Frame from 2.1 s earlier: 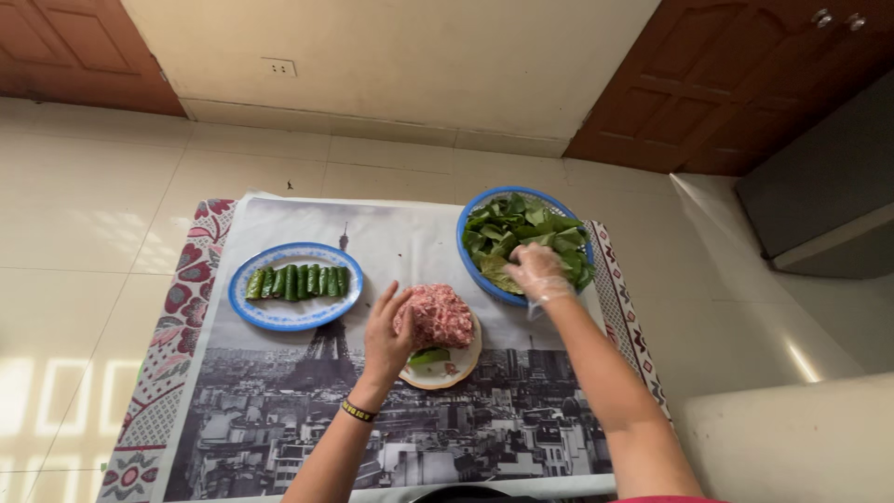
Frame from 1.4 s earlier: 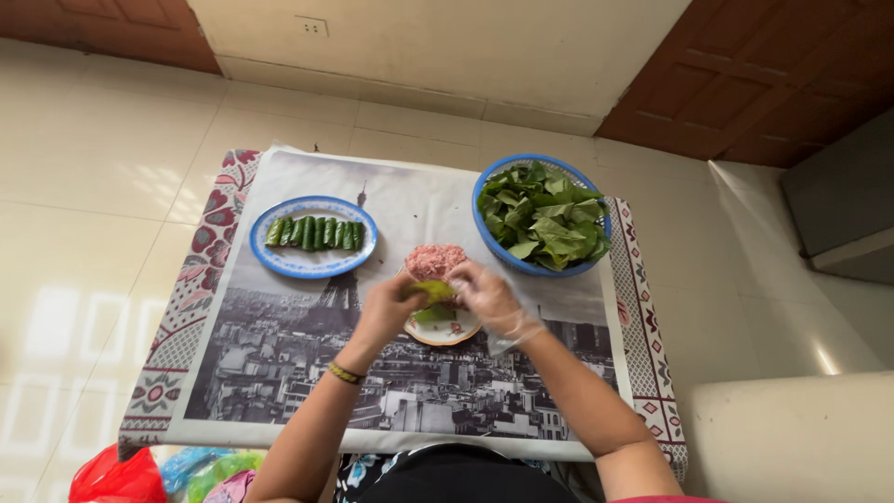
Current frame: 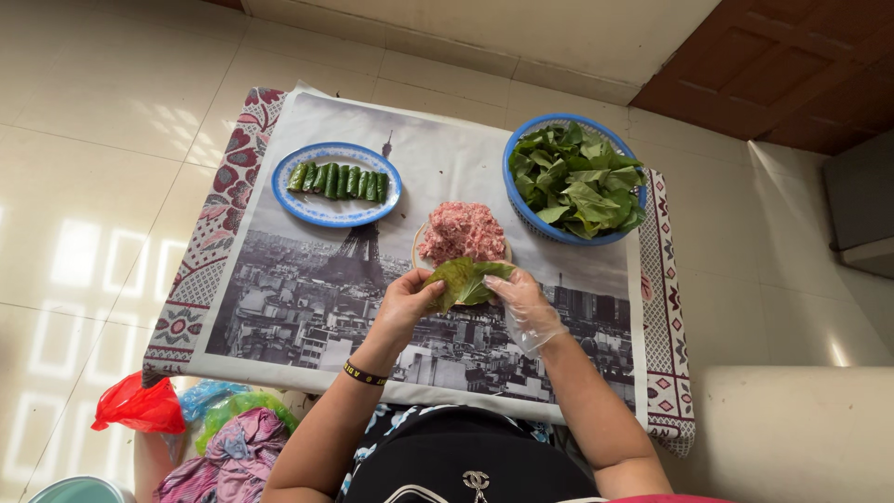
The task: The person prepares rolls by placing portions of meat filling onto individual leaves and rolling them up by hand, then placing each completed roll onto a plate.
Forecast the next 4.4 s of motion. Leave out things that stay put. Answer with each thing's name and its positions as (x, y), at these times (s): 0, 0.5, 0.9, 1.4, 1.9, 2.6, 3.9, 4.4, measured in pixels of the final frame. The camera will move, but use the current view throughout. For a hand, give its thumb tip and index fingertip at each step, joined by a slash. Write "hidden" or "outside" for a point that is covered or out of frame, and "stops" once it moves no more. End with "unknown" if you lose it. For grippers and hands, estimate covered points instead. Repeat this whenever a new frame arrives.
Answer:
yellowish-green leaf: (458, 282) (477, 286) (465, 270) (466, 256) (507, 238) (483, 270) (437, 283) (447, 284)
small dark green leaf: (493, 272) (493, 268) (494, 264) (482, 262) (471, 260) (451, 276) hidden hidden
left hand: (440, 283)/(441, 285) (467, 288)/(462, 289) (451, 269)/(447, 260) (452, 255)/(453, 255) (449, 248)/(459, 250) (465, 270)/(463, 255) (432, 280)/(433, 275) (442, 280)/(442, 280)
right hand: (485, 279)/(479, 268) (487, 272)/(477, 277) (488, 267)/(478, 263) (495, 265)/(493, 245) (522, 254)/(524, 250) (489, 266)/(492, 244) (482, 262)/(492, 222) (493, 262)/(500, 247)

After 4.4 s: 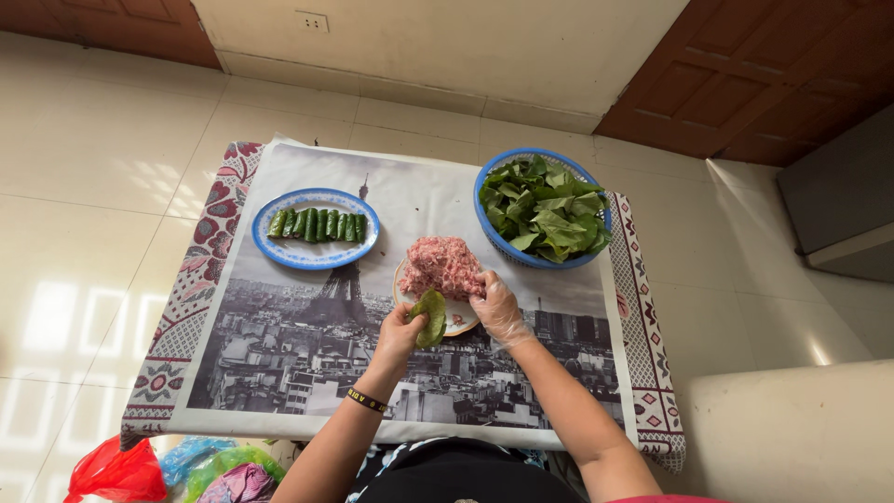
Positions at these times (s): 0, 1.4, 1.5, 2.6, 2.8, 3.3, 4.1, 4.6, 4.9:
yellowish-green leaf: (430, 317) (447, 310) (451, 314) (453, 314) (442, 301) (419, 298) (443, 322) (454, 325) (447, 313)
portion of minced meat: (476, 286) (449, 283) (452, 287) (442, 276) (440, 274) (419, 276) (442, 291) (453, 298) hidden
left hand: (425, 314)/(425, 314) (446, 289)/(453, 276) (449, 292)/(457, 279) (455, 283)/(460, 280) (437, 275)/(444, 273) (413, 279)/(421, 274) (445, 298)/(451, 283) (449, 306)/(458, 290) (445, 293)/(453, 282)
right hand: (473, 293)/(479, 277) (456, 295)/(451, 277) (461, 293)/(454, 281) (458, 291)/(458, 277) (457, 295)/(455, 270) (459, 312)/(459, 311) (455, 301)/(450, 281) (472, 294)/(464, 278) (456, 306)/(443, 289)

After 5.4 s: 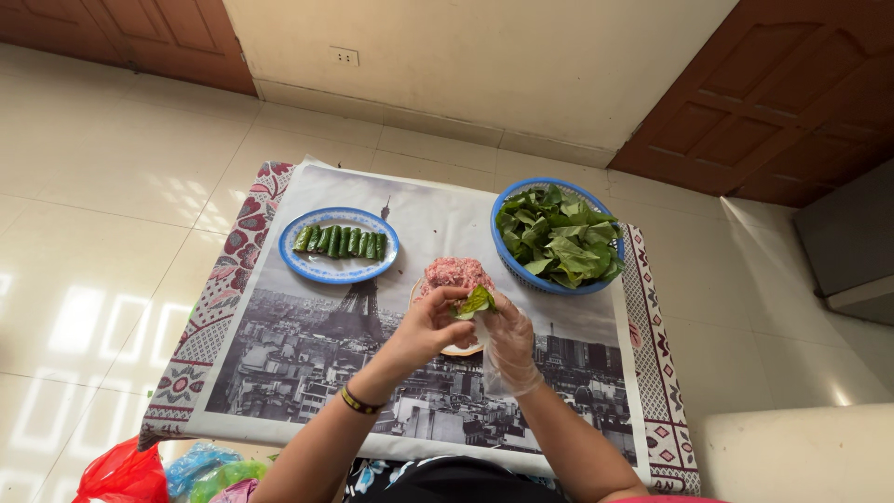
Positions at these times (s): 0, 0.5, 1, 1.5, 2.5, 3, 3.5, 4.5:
yellowish-green leaf: (476, 302) (476, 291) (476, 297) (478, 306) (461, 310) (433, 295) (317, 268) hidden
left hand: (467, 324)/(470, 299) (472, 308)/(470, 301) (474, 317)/(469, 303) (479, 318)/(467, 318) (461, 317)/(459, 310) (432, 301)/(436, 301) (315, 261)/(310, 266) (334, 267)/(319, 263)
right hand: (487, 315)/(480, 300) (483, 303)/(485, 300) (487, 310)/(484, 308) (490, 314)/(488, 312) (472, 319)/(473, 311) (433, 319)/(440, 312) (437, 336)/(431, 320) (446, 356)/(443, 341)

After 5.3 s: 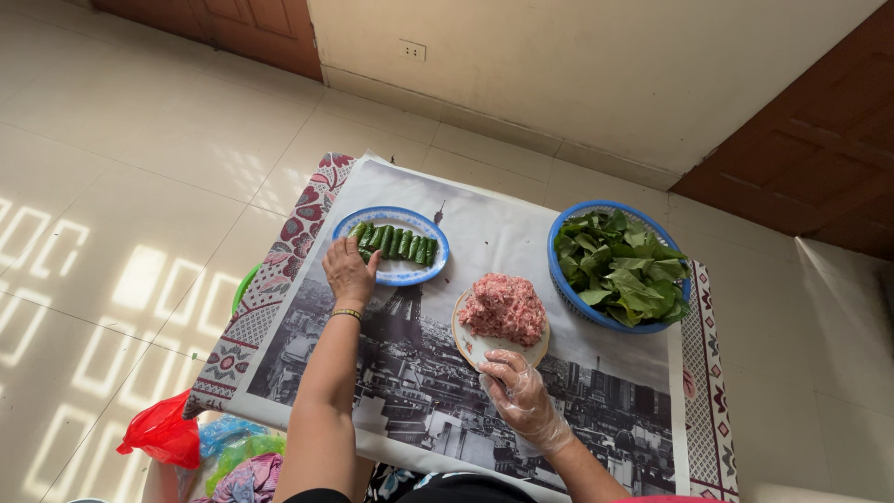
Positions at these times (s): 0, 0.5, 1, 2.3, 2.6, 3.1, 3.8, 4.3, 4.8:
yellowish-green leaf: (365, 256) hidden hidden (382, 267) stops
large green leaf: hidden hidden (640, 290) (633, 270) (588, 306) (576, 329) (521, 334) (521, 328) (513, 319)
small green leaf scrap: hidden hidden hidden hidden hidden (532, 317) (438, 308) stops
left hand: (378, 253)/(352, 236) (381, 254)/(354, 235) (395, 259)/(378, 239) (506, 308)/(508, 297) (580, 340)/(570, 306) (503, 317)/(503, 312) (517, 339)/(506, 334) (519, 338)/(520, 325) (520, 328)/(524, 321)
right hand: (481, 380)/(482, 369) (482, 380)/(481, 367) (621, 323)/(619, 311) (642, 287)/(646, 285) (606, 325)/(607, 325) (594, 346)/(599, 341) (531, 343)/(540, 329) (534, 346)/(549, 306) (525, 342)/(532, 322)

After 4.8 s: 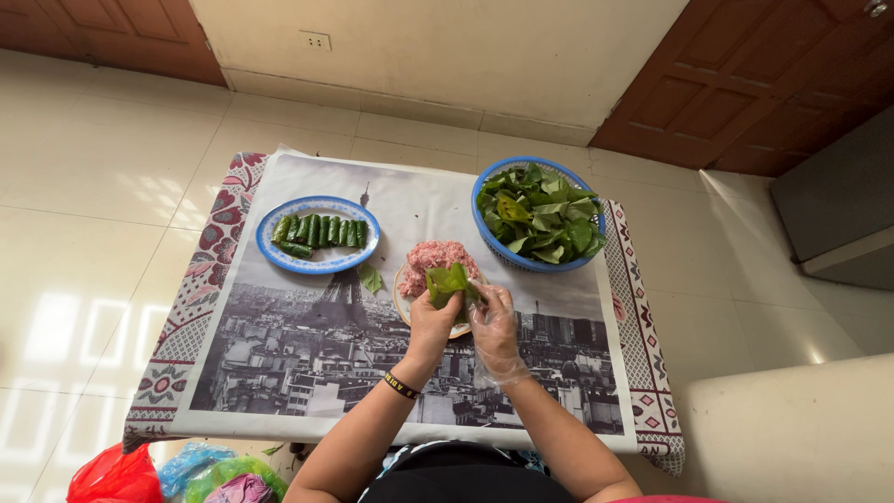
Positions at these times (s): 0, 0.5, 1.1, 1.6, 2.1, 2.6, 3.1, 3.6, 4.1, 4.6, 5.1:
large green leaf: (451, 285) (449, 295) (438, 274) (408, 253) (425, 235) (541, 278) (577, 293) (598, 319) (582, 306) stops
left hand: (460, 293)/(462, 285) (409, 282)/(441, 278) (412, 280)/(404, 272) (363, 281)/(326, 249) (425, 244)/(430, 239) (534, 287)/(540, 285) (569, 306)/(575, 305) (586, 321)/(591, 318) (577, 307)/(580, 302) stops
right hand: (466, 305)/(468, 284) (466, 302)/(471, 292) (455, 282)/(468, 261) (424, 261)/(437, 239) (453, 250)/(475, 214) (554, 298)/(602, 269) (593, 325)/(619, 298) (625, 323)/(638, 312) (623, 319)/(648, 304) (616, 312)/(627, 292) (596, 302)/(642, 289)

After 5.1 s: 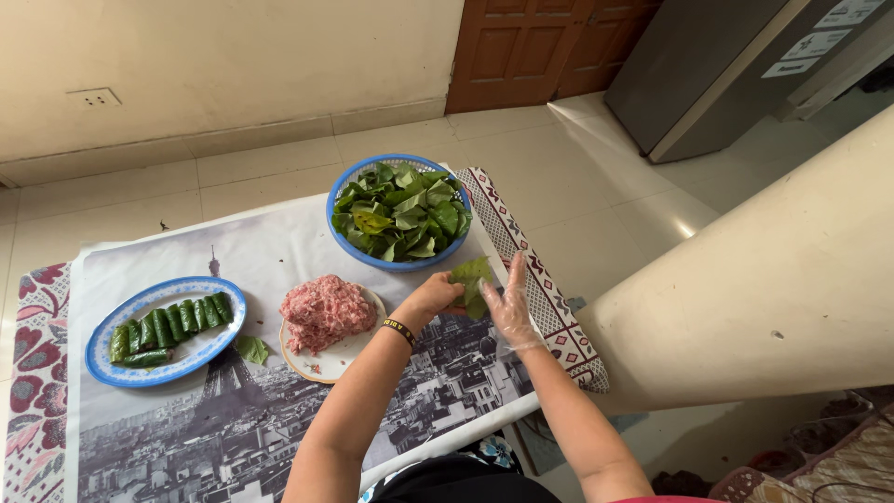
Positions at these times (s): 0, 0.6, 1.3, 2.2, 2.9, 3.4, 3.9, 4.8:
large green leaf: (472, 285) (467, 288) (423, 262) (365, 264) (394, 265) (387, 278) (355, 298) (350, 297)
left hand: (464, 286)/(469, 281) (458, 290)/(467, 282) (420, 278)/(427, 269) (360, 280)/(362, 269) (388, 280)/(393, 275) (387, 293)/(389, 281) (365, 292)/(374, 287) (352, 297)/(365, 288)
right hand: (481, 279)/(515, 249) (481, 277)/(486, 268) (470, 285)/(470, 273) (454, 272)/(451, 274) (496, 288)/(499, 282) (401, 293)/(404, 255) (377, 321)/(361, 304) (367, 297)/(372, 308)

